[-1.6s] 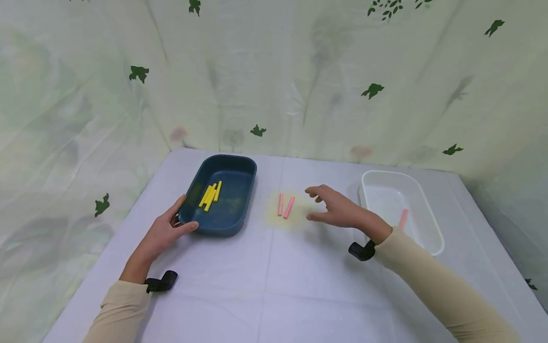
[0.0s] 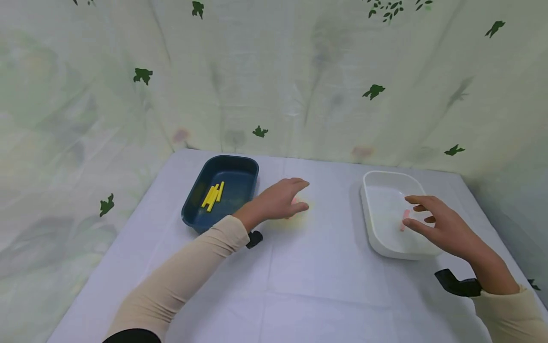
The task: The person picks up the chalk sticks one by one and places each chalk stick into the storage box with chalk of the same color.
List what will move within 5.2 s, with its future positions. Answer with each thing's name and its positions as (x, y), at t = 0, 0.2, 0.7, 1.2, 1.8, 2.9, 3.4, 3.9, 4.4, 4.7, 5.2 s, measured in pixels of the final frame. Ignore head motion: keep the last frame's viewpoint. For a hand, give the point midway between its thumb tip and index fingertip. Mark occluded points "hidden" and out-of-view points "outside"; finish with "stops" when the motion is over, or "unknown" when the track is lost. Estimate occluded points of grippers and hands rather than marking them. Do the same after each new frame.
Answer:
pink chalk stick: (284, 205) (284, 205) (284, 205) (284, 205) (284, 205) (284, 205) (286, 203) (286, 202) (285, 195) (289, 185) (304, 179)
left hand: (301, 196) (320, 198) (362, 208) (358, 220) (345, 223) (282, 195) (276, 211) (273, 212) (277, 199) (283, 187) (296, 179)
right hand: (397, 211) (409, 209) (433, 218) (424, 232) stops

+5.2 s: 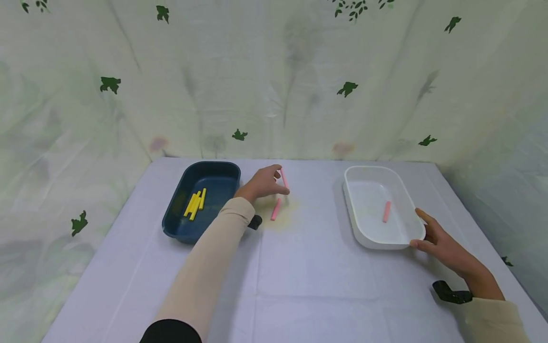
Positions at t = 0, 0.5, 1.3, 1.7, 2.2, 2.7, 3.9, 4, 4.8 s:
pink chalk stick: (284, 179) (294, 181) (327, 186) (341, 193) (351, 195) (355, 201) (353, 202) (353, 202) (356, 211)
left hand: (277, 179) (288, 181) (321, 187) (334, 193) (344, 196) (348, 202) stops

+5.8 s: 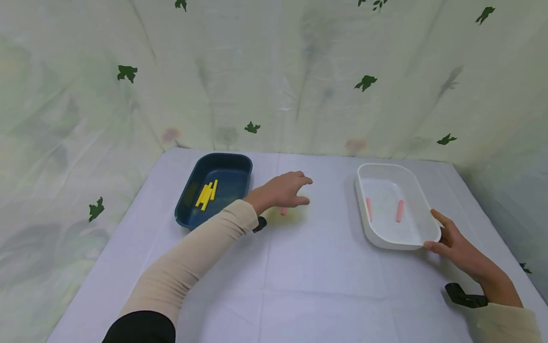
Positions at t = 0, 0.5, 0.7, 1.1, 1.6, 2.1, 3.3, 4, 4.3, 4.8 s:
pink chalk stick: (283, 211) (283, 211) (283, 211) (283, 211) (287, 204) (287, 204) (288, 193) (291, 185) (297, 179) (323, 178)
left hand: (302, 193) (283, 190) (281, 195) (281, 201) (280, 204) (280, 205) (281, 194) (284, 186) (291, 180) (317, 178)

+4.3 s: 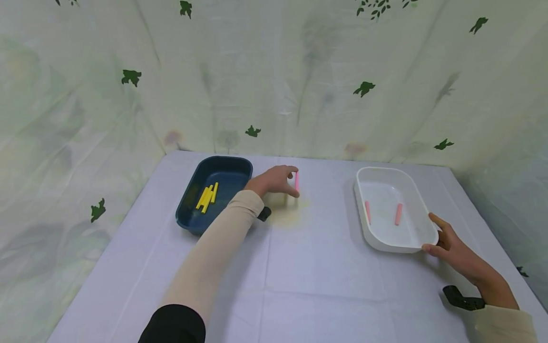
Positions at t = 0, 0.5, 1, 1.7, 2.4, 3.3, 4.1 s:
pink chalk stick: (297, 182) (323, 181) (344, 187) (365, 202) (366, 205) (374, 219) (374, 219)
left hand: (291, 183) (316, 181) (338, 188) (359, 203) (360, 206) (360, 205) (318, 208)

